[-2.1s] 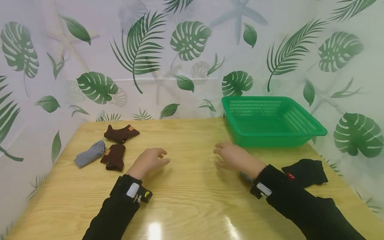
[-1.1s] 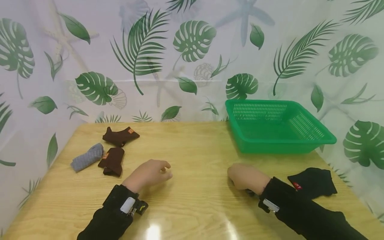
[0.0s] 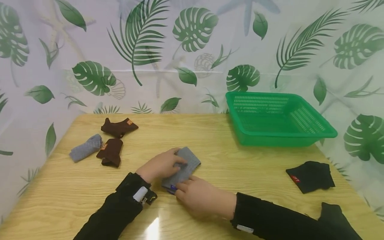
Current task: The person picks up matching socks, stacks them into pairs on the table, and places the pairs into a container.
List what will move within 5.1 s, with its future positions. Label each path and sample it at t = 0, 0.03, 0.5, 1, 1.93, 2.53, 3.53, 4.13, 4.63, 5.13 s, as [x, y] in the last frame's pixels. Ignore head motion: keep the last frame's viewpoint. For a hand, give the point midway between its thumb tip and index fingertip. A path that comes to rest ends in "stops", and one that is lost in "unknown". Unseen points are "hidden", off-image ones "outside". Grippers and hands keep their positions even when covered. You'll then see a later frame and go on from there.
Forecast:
gray sock with blue logo: [183, 169] [184, 169] [186, 169] [184, 169] [193, 172] [192, 172] [190, 172] [188, 171] stops
left hand: [189, 161] [190, 162] [188, 168] [184, 163] [177, 152] [173, 152] [184, 167] [180, 159] [175, 164] [172, 160]
right hand: [189, 191] [190, 192] [195, 184] [200, 181] [218, 171] [218, 174] [207, 186] [216, 166] [223, 166] [222, 167]

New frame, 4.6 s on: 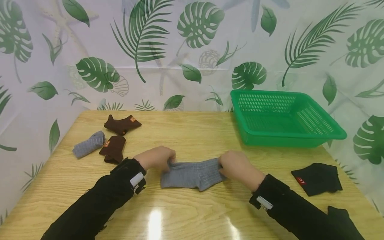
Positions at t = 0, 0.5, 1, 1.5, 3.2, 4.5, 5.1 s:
gray sock with blue logo: [192, 175] [190, 174] [193, 176] [185, 176] [181, 184] stops
gray sock with blue logo: [89, 145] [89, 145] [89, 145] [89, 145] [98, 138] [181, 156] [181, 160]
left hand: [177, 162] [175, 159] [186, 184] [172, 183] [118, 135] [187, 155] [179, 147]
right hand: [226, 166] [225, 167] [211, 177] [207, 190] [205, 191] [195, 161] [207, 150]

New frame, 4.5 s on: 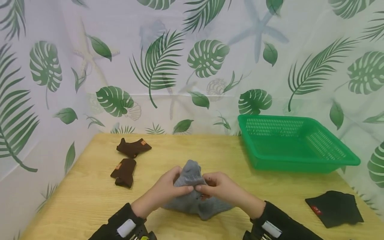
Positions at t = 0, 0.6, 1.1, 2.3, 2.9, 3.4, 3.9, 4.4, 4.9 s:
gray sock with blue logo: [190, 178] [191, 182] [194, 189] [189, 183] [193, 196] stops
left hand: [196, 177] [188, 168] [181, 176] [171, 174] [165, 180] [166, 180] [165, 184] [199, 206] [193, 205]
right hand: [204, 183] [215, 172] [221, 178] [222, 176] [228, 186] [233, 183] [231, 185] [203, 207] [204, 217]

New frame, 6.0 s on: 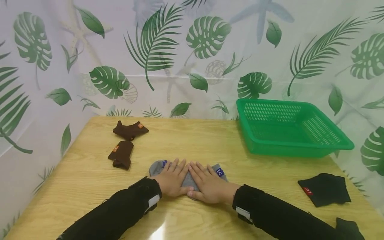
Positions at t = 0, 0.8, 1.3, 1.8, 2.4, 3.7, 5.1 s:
gray sock with blue logo: [188, 177] [188, 177] [186, 179] [189, 177] [210, 159] [162, 132] [212, 135]
green plastic basket: [291, 128] [291, 128] [291, 128] [291, 128] [292, 128] [219, 129] [211, 129]
right hand: [194, 174] [210, 171] [223, 172] [226, 166] [245, 144] [199, 124] [235, 130]

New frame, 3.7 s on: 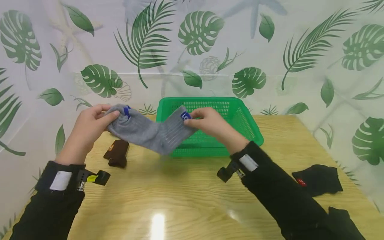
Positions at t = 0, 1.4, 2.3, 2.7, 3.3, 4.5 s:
gray sock with blue logo: [154, 132] [206, 132] [200, 134] stops
brown sock with orange logo: [117, 153] [117, 153] [117, 153] [119, 154] [122, 156] [195, 188]
left hand: [132, 111] [191, 132] [193, 138] [178, 120] [134, 150] [189, 184]
right hand: [192, 122] [230, 127] [216, 137] [215, 128] [208, 160] [200, 168]

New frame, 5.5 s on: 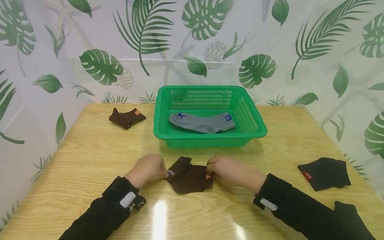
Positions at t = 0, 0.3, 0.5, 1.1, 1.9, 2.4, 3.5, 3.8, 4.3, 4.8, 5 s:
brown sock with orange logo: [189, 177] [192, 178] [193, 179] [183, 178] [187, 178] [178, 174] [180, 175] [180, 178] [184, 166] [187, 171] [185, 171]
left hand: [172, 172] [187, 166] [191, 169] [165, 165] [177, 161] [149, 158] [155, 163] [156, 163] [160, 157] [162, 169] [173, 174]
right hand: [216, 170] [214, 177] [215, 186] [215, 187] [217, 189] [216, 190] [216, 180] [220, 175] [227, 158] [229, 169] [213, 177]

